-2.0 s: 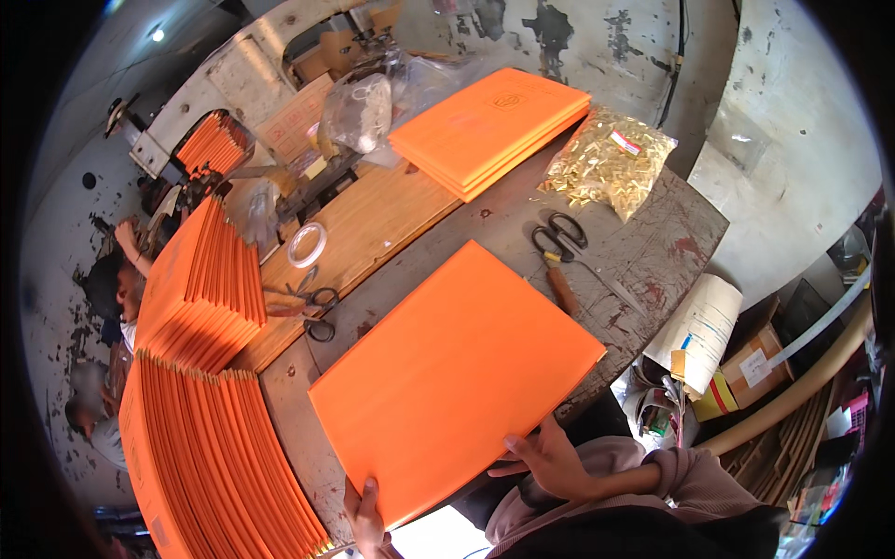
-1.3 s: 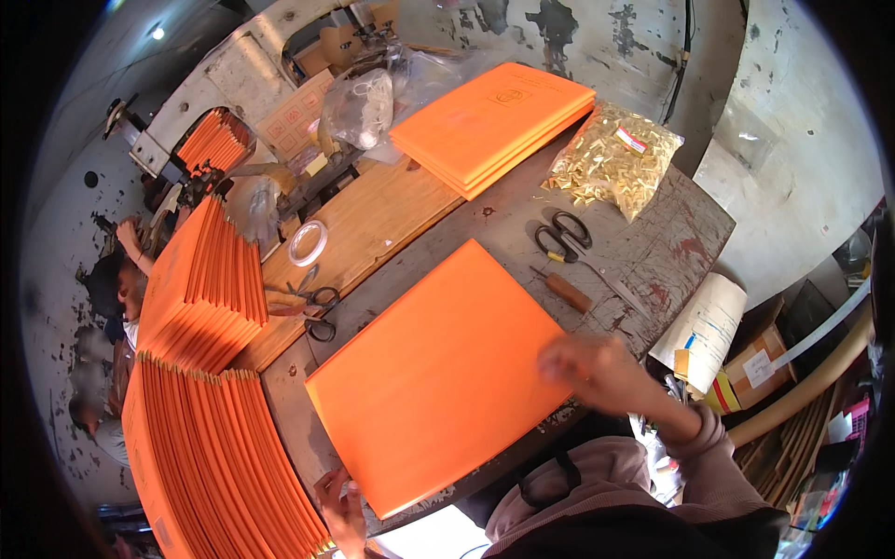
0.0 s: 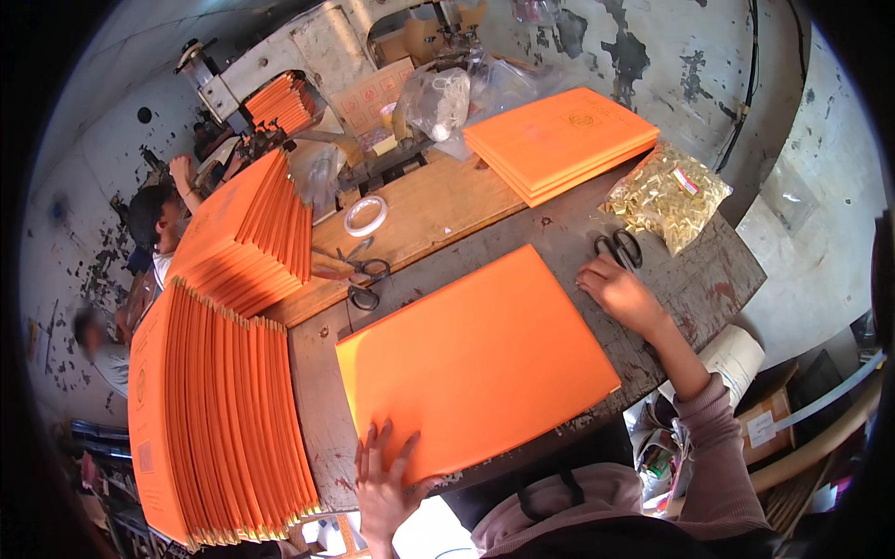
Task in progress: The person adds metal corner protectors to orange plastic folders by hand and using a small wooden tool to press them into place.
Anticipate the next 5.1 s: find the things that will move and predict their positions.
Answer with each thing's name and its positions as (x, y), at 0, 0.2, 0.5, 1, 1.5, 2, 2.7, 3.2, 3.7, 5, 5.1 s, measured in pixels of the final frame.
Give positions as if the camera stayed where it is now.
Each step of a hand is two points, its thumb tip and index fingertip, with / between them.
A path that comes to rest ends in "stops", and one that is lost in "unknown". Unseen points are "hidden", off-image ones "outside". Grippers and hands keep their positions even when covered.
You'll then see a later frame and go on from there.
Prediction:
orange plastic folder: (475, 361) (473, 365) (474, 364) (439, 295) (462, 241) (466, 233) (471, 233) (472, 236) (468, 254) (469, 263) (466, 263)
wooden-handled awl: (598, 302) (598, 302) (598, 302) (598, 302) (598, 302) (598, 302) (598, 302) (598, 302) (598, 302) (533, 55) (510, 68)
gold metal corner protector: hidden (582, 274) (590, 265) (571, 188) (499, 97) (506, 92) (499, 99) (501, 108) (482, 99) stops
left hand: (440, 481)/(413, 439) (437, 478)/(409, 440) (426, 478)/(403, 452) (297, 272)/(294, 242) (475, 129)/(469, 121) (474, 116)/(458, 111) (483, 107)/(471, 94) (482, 113)/(474, 97) (469, 109)/(460, 98) stops
right hand: (587, 294)/(583, 287) (587, 280)/(587, 276) (596, 262)/(586, 259) (574, 179)/(561, 172) (512, 88)/(504, 82) (513, 92)/(504, 83) (510, 100)/(493, 90) (510, 108)/(502, 102) (505, 102)/(501, 88) (542, 35)/(543, 33) (516, 48)/(520, 45)

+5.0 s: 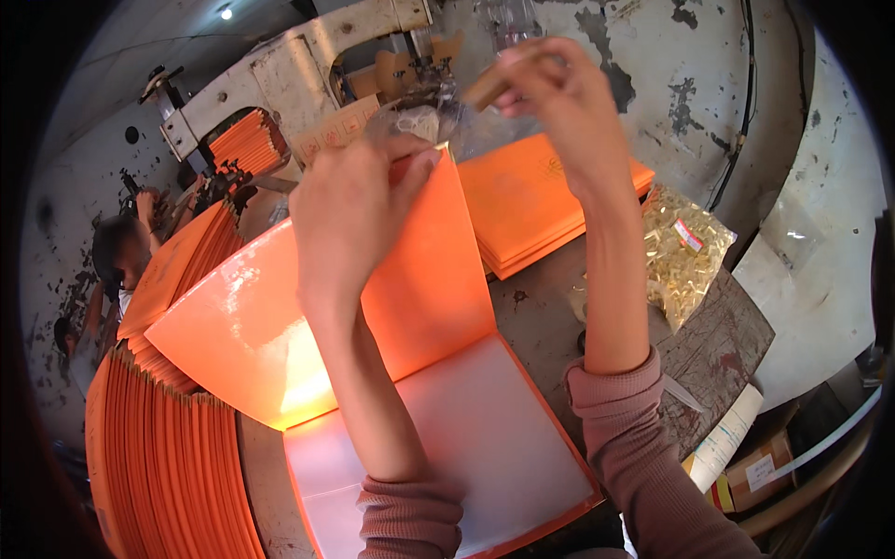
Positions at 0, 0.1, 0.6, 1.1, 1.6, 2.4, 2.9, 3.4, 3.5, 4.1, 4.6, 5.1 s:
wooden-handled awl: (498, 80) (465, 101) (477, 108) (465, 106) (482, 104) (514, 89) (482, 113) (485, 112) (503, 99) (527, 87) (474, 108) (474, 126)
left hand: (422, 159)/(415, 158) (416, 159)/(407, 154) (424, 164)/(417, 156) (420, 165)/(412, 157) (426, 163)/(411, 155) (428, 166)/(415, 157) (438, 168)/(417, 164) (443, 170)/(421, 164) (443, 170)/(421, 161) (446, 168)/(421, 157) (443, 168)/(418, 164) (439, 172)/(420, 163)
right hand: (511, 52)/(515, 52) (475, 71)/(482, 69) (494, 67)/(495, 78) (468, 78)/(472, 90) (481, 80)/(499, 65) (509, 66)/(510, 73) (479, 74)/(492, 96) (469, 72)/(489, 96) (497, 55)/(514, 82) (511, 45)/(520, 75) (476, 70)/(489, 87) (450, 97)/(469, 120)

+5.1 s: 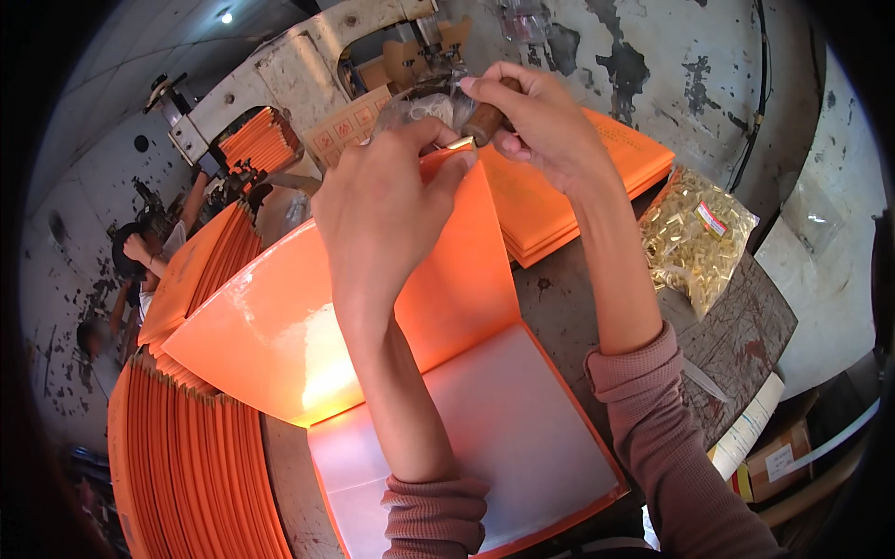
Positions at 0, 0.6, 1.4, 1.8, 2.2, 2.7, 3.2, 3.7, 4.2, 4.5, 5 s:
orange plastic folder: (431, 366) (434, 365) (408, 388) (406, 385) (407, 385) (380, 405) (348, 429) (344, 434) (338, 435) stops
wooden-handled awl: (492, 112) (530, 105) (596, 203) (590, 372) (593, 371) (593, 371) (593, 371) hidden hidden hidden hidden
gold metal corner protector: (467, 143) (460, 139) (457, 139) (446, 131) (492, 146) (492, 152) (454, 188) (389, 255) (360, 283) (347, 276) (359, 263)
gold metal corner protector: hidden hidden hidden hidden hidden (632, 240) (441, 296) (155, 374) (166, 366) (163, 351) (168, 343)
left hand: (459, 160)/(439, 152) (441, 147)/(455, 133) (424, 185)/(405, 153) (238, 321)/(199, 302) (189, 350)/(195, 340) (185, 356)/(182, 325) (172, 358)/(188, 321) (175, 352)/(191, 330) (174, 358)/(167, 331) (179, 358)/(159, 342) (182, 345)/(170, 336)
right hand: (465, 82)/(486, 105) (509, 67)/(514, 96) (547, 159)/(570, 182) (566, 345)/(586, 339) (635, 244)/(628, 239) (646, 235)/(642, 229) (458, 202)/(460, 178) (147, 361)/(141, 355) (162, 358)/(160, 350) (171, 357)/(166, 343) (176, 345)/(178, 339)

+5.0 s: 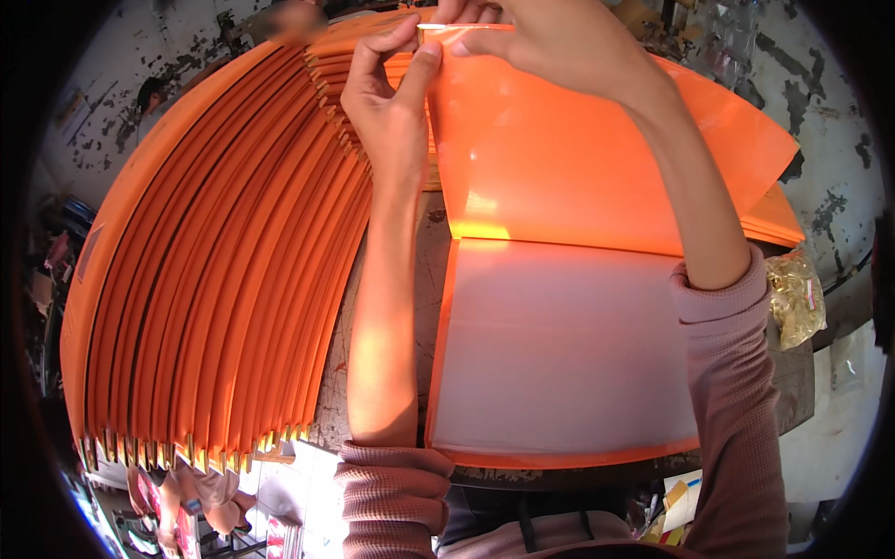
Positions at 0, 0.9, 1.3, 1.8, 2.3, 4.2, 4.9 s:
orange plastic folder: (573, 246) (574, 244) (586, 245) (574, 244) (580, 251) (581, 244) (594, 251)
gold metal corner protector: (427, 28) (420, 34) (428, 33) (412, 36) (422, 45) (400, 43) (403, 50)
left hand: (433, 46)/(418, 29) (419, 45)/(441, 60) (424, 51)/(432, 62) (412, 51)/(420, 52) (421, 56)/(425, 47) (424, 51)/(393, 34) (395, 59)/(410, 49)
right hand: (463, 30)/(465, 29) (455, 43)/(467, 43) (449, 52)/(464, 44) (449, 40)/(456, 32) (455, 61)/(454, 45) (471, 53)/(425, 36) (468, 74)/(422, 50)

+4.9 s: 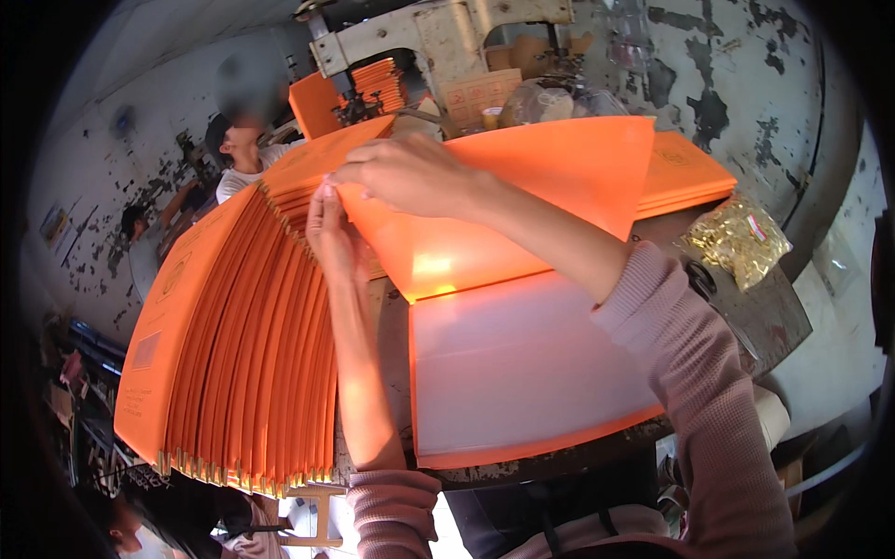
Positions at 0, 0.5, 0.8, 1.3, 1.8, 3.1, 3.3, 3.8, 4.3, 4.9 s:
orange plastic folder: (510, 279) (517, 272) (523, 284) (517, 275) (495, 217) (509, 204) (508, 206) (511, 142) (393, 98) (353, 143)
gold metal corner protector: (329, 179) (339, 172) (342, 170) (345, 164) (335, 177) (338, 168) (336, 172) hidden hidden hidden
left hand: (326, 186)/(335, 173) (334, 184)/(342, 179) (335, 188)/(348, 177) (343, 191)/(359, 176) (335, 198)/(368, 187) (433, 275)/(430, 256) (432, 275)/(431, 256) (376, 222)/(417, 219) (431, 248)/(439, 242) (431, 249)/(439, 244)
right hand: (376, 183)/(340, 177) (376, 180)/(344, 172) (453, 287)/(399, 244) (590, 435)/(561, 418) (557, 161)/(546, 130) (607, 220)/(598, 207) (605, 224)/(598, 208) (625, 172)/(613, 166) (459, 88)/(453, 90) (402, 146)/(426, 143)

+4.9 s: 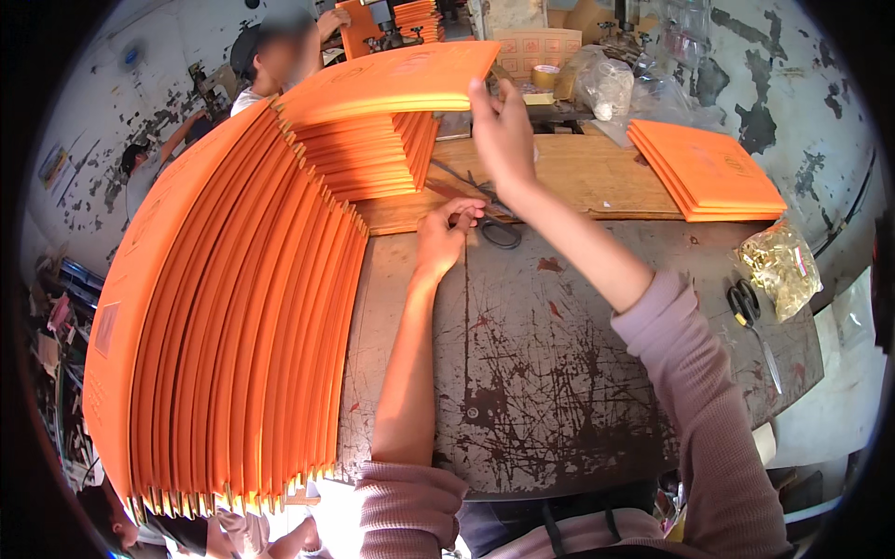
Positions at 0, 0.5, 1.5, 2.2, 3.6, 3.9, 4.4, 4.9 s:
orange plastic folder: (392, 77) (374, 78) (357, 74) stops
orange plastic folder: (706, 164) (706, 164) (706, 164) (706, 164) (716, 166) (712, 170) (649, 213) (676, 152)
left hand: (468, 212)/(477, 207) (460, 214)/(466, 201) (459, 208)/(466, 203) (449, 215)/(457, 208) (452, 215)/(460, 211) (448, 216)/(455, 211) (469, 206)/(473, 207) (521, 180)/(498, 182)
right hand: (461, 85)/(484, 90) (385, 158)/(398, 89) (587, 327)/(590, 273) (724, 311)/(717, 295) (699, 195)/(699, 188) (671, 205)/(671, 202) (731, 187)/(745, 195) (784, 143)/(792, 151)

